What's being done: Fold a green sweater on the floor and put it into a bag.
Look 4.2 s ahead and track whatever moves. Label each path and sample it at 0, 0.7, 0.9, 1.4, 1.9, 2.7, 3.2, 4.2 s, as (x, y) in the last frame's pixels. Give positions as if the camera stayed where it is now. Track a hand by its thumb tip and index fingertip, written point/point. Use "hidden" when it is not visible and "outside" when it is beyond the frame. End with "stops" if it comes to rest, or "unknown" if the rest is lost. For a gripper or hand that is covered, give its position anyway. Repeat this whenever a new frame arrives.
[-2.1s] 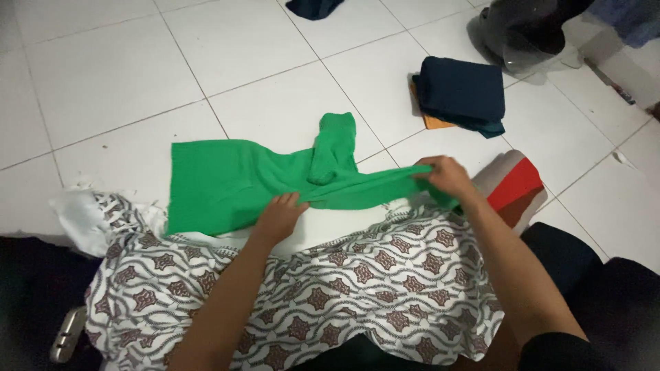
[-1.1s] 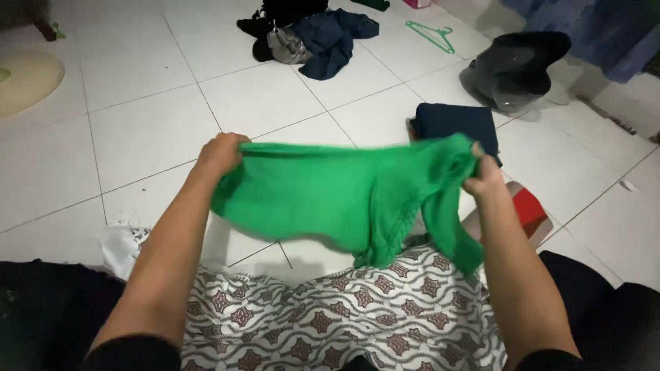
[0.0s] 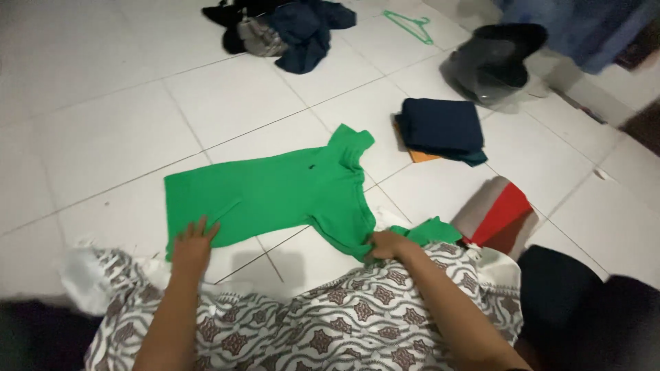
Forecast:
green knit sweater: (289, 194) (287, 204) (285, 223) (294, 229) (304, 233) (312, 230) (317, 230) (321, 227)
left hand: (204, 243)/(217, 224) (197, 257)/(210, 228) (199, 269)/(200, 251) (328, 248)/(316, 217) (314, 198)/(308, 175) (330, 188)/(325, 177) (339, 171)/(335, 162) (347, 194)/(347, 173)
right hand: (367, 261)/(367, 245) (351, 231)/(354, 222) (351, 266)/(360, 259) (366, 184)/(361, 193) (360, 197)/(351, 177) (359, 179)/(348, 177) (354, 185)/(346, 180) (354, 187)/(345, 179)

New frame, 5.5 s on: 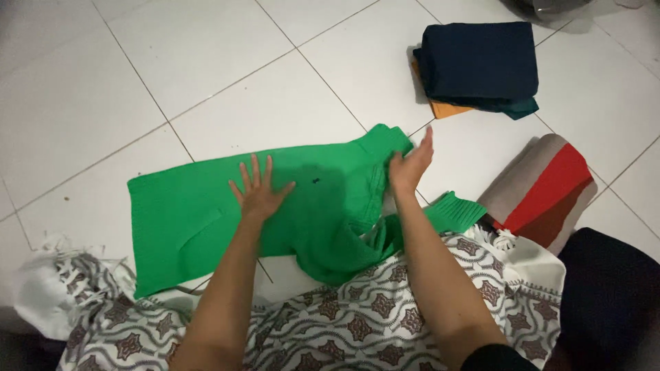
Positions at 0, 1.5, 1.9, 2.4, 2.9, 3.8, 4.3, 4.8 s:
green knit sweater: (284, 204) (291, 206) (288, 215) (288, 213) (273, 216) (276, 249) (262, 288) (257, 283)
left hand: (295, 187)/(269, 157) (318, 238)/(313, 256) (352, 240)/(352, 227) (384, 259)/(372, 233) (338, 217)/(339, 191) (381, 304)/(389, 290) (343, 316)/(343, 282) outside/(364, 359)
right hand: (400, 154)/(433, 130) (379, 253)/(385, 244) (382, 240)/(387, 214) (411, 233)/(415, 186) (378, 224)/(372, 213) (434, 319)/(455, 278) (390, 353)/(412, 285) (452, 307)/(441, 266)

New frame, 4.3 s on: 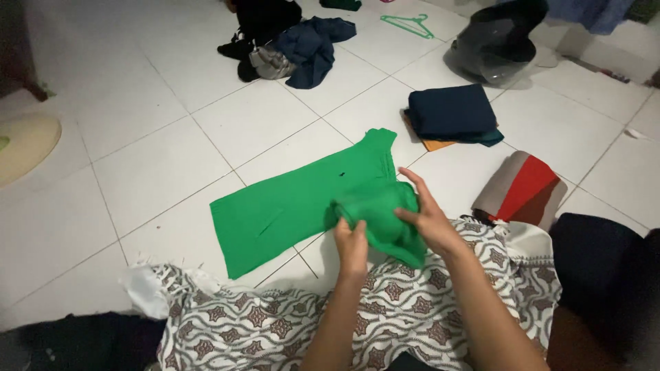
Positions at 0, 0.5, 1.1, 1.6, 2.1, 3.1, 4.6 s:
green knit sweater: (315, 198) (311, 197) (309, 191) (319, 189) (321, 190) (318, 185) (313, 204)
left hand: (365, 220)/(362, 209) (401, 251)/(380, 221) (429, 270)/(408, 262) (437, 268)/(440, 269) (463, 261)/(468, 261) (387, 266)/(394, 239) (346, 211)/(328, 197)
right hand: (394, 213)/(399, 168) (429, 201)/(422, 191) (436, 251)/(447, 241) (456, 265)/(449, 257) (493, 240)/(486, 239) (467, 257)/(455, 211) (378, 185)/(376, 159)

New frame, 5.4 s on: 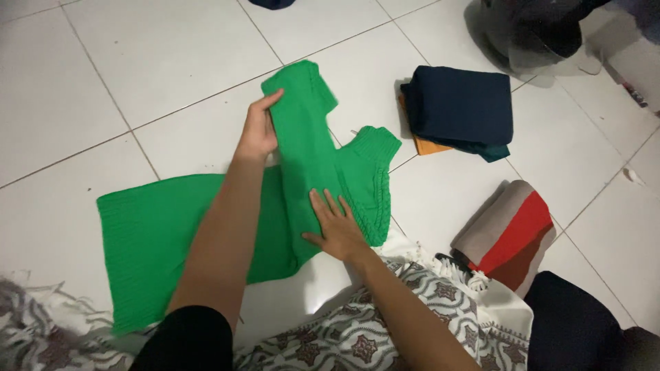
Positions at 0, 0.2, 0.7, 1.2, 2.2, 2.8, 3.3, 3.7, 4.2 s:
green knit sweater: (268, 216) (269, 217) (260, 223) (249, 225) (257, 230) (254, 226) (236, 241) (245, 230) (252, 245)
left hand: (280, 90)/(299, 91) (257, 82)/(273, 80) (134, 232)/(147, 223) (129, 227)/(106, 194) (155, 254)/(151, 244) (150, 263)/(142, 243) (135, 276)/(98, 225) (133, 256)/(134, 220) (125, 243)/(136, 239)
right hand: (303, 236)/(313, 192) (304, 235)/(311, 193) (332, 200)/(335, 194) (337, 206)/(331, 204) (291, 244)/(304, 210) (294, 266)/(304, 227) (108, 248)/(144, 225) (141, 250)/(155, 229) (154, 309)/(164, 284)

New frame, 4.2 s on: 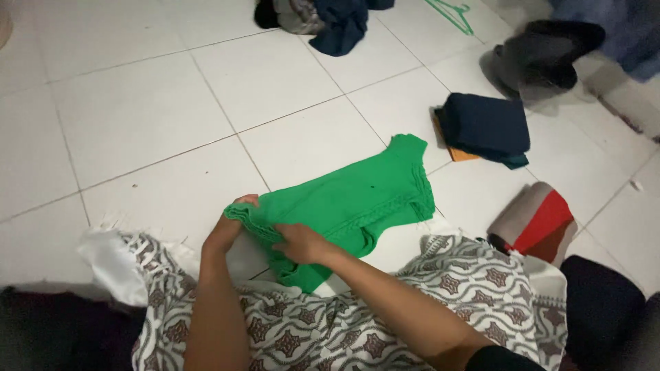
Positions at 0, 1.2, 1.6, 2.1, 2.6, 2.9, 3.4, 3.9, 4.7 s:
green knit sweater: (340, 209) (329, 201) (333, 195) (335, 199) (318, 209) (324, 203) (327, 200) (335, 205) (323, 209)
left hand: (249, 207)/(256, 205) (306, 203)/(306, 180) (391, 183)/(393, 164) (373, 144)/(387, 154) (376, 171)/(370, 174) (382, 154)/(369, 156) (352, 166)/(348, 152) (270, 218)/(237, 206) (262, 219)/(254, 213)
right hand: (277, 248)/(280, 234) (420, 156)/(427, 159) (418, 152)/(417, 149) (402, 186)/(392, 169) (405, 194)/(390, 175) (400, 178)/(395, 156) (377, 187)/(378, 163) (371, 192)/(376, 168) (351, 200)/(362, 179)

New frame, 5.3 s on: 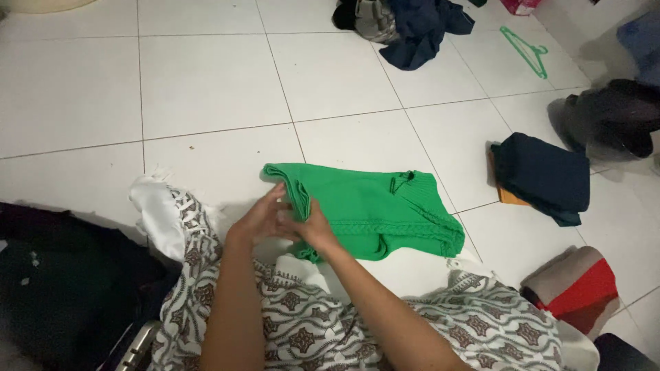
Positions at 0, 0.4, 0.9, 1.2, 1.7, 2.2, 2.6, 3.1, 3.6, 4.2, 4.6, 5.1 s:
green knit sweater: (363, 211) (363, 212) (362, 226) (376, 227) (375, 222) (367, 204) (367, 202) (364, 199) (366, 202) (368, 216) (368, 214) (374, 215)
left hand: (284, 187)/(290, 182) (291, 202)/(290, 190) (292, 188)/(296, 197) (339, 188)/(337, 186) (333, 191)/(321, 190) (333, 220)/(328, 219) (329, 208)/(320, 208) (328, 219)/(316, 226) (332, 222)/(326, 221) (334, 222)/(328, 220) (329, 218)/(318, 216) (323, 251)/(358, 227)
right hand: (281, 219)/(300, 195) (316, 235)/(308, 202) (301, 261)/(302, 228) (376, 248)/(386, 242) (380, 266)/(382, 239) (406, 219)/(409, 222) (411, 217)/(415, 219) (410, 214)/(414, 222) (409, 216)/(413, 219) (410, 221)/(409, 223) (413, 220)/(422, 224) (416, 235)/(406, 244)

